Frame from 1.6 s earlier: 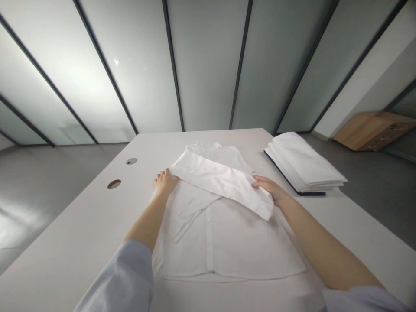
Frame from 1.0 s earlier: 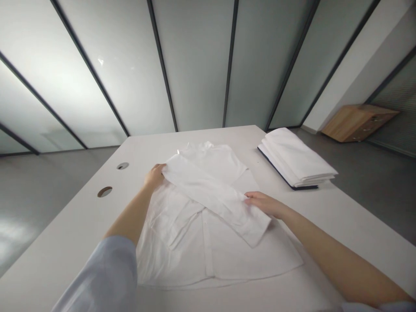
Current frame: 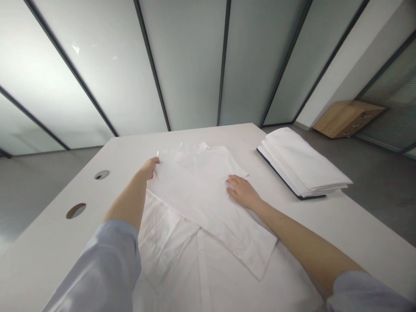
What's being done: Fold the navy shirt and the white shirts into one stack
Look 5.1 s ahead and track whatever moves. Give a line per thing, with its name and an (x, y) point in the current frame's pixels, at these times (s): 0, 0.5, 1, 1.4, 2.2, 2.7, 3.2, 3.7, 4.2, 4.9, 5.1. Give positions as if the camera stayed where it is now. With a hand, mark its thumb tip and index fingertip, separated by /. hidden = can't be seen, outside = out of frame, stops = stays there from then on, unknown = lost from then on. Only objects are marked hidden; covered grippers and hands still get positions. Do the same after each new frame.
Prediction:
right hand: (228, 189)/(225, 182) (228, 189)/(225, 182) (228, 189)/(225, 182) (229, 188)/(225, 182) (234, 207)/(239, 213) (235, 205)/(237, 204) (240, 216)/(236, 213) (233, 209)/(230, 197) (227, 214)/(225, 196) (229, 218)/(227, 199) (230, 220)/(228, 202)

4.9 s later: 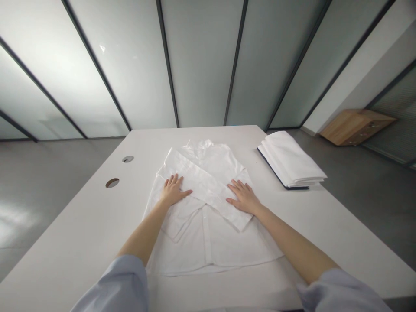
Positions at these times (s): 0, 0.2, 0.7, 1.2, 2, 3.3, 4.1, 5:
white button-up shirt: (207, 199) (207, 201) (207, 203) (208, 216) (208, 219) (207, 218) (207, 220) (206, 215)
left hand: (190, 191)/(182, 177) (190, 192)/(182, 179) (189, 176)/(184, 167) (190, 187)/(185, 178) (197, 172)/(192, 165) (189, 155)/(190, 156) (193, 162)/(186, 153) (196, 188)/(184, 178)
right hand: (227, 199)/(227, 186) (228, 201)/(228, 188) (218, 175)/(220, 166) (221, 187)/(224, 177) (214, 171)/(214, 165) (217, 153)/(215, 155) (212, 162)/(215, 154) (220, 184)/(225, 176)

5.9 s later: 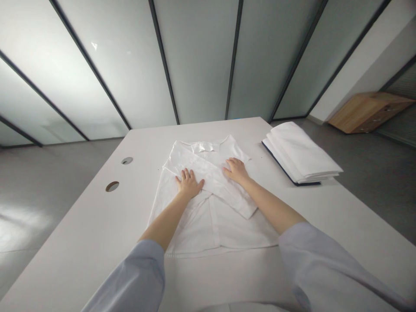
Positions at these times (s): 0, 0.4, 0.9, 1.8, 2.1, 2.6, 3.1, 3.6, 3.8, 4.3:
white button-up shirt: (211, 191) (210, 177) (209, 174) (210, 175) (209, 171) stops
left hand: (203, 180)/(190, 171) (201, 170)/(190, 161) (199, 190)/(185, 177) (204, 196)/(193, 184) (206, 197)/(191, 178) (214, 207)/(209, 188) (214, 220)/(213, 194) (212, 204)/(214, 202) (212, 200)/(211, 200) (178, 208)/(191, 203)
right hand: (224, 168)/(225, 162) (224, 182)/(227, 172) (228, 179)/(230, 170) (230, 193)/(231, 184) (228, 190)/(229, 179) (224, 198)/(221, 193) (225, 203)/(222, 195) (222, 210)/(222, 202) (224, 202)/(222, 201) (254, 200)/(241, 196)

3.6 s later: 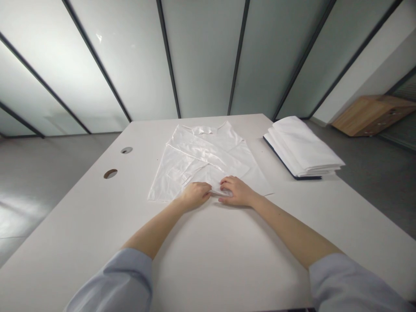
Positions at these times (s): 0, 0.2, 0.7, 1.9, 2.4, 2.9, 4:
white button-up shirt: (207, 160) (207, 161) (208, 162) (207, 165) (211, 171) (212, 173) (210, 174)
left hand: (209, 194)/(211, 193) (209, 190)/(208, 191) (175, 197)/(188, 193) (144, 141)/(144, 143) (165, 152)/(166, 149) (168, 154)/(169, 154) (185, 147)/(183, 146)
right hand: (219, 200)/(220, 193) (222, 193)/(220, 192) (252, 193)/(239, 188) (275, 139)/(270, 141) (246, 146)/(243, 147) (249, 150)/(250, 152) (227, 144)/(228, 145)

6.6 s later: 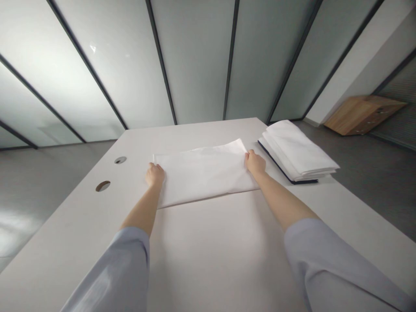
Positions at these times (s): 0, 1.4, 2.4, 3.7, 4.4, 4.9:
white button-up shirt: (203, 173) (205, 165) (204, 164) (198, 167) (207, 186) (209, 186)
left hand: (157, 166)/(155, 166) (187, 180)/(178, 171) (196, 174)/(188, 167) (184, 192)/(179, 184) (179, 172)/(173, 172) (191, 170)/(188, 171)
right hand: (247, 155)/(248, 155) (251, 169)/(249, 168) (215, 172)/(219, 166) (206, 183)/(207, 177) (235, 171)/(234, 170) (229, 171)/(231, 165)

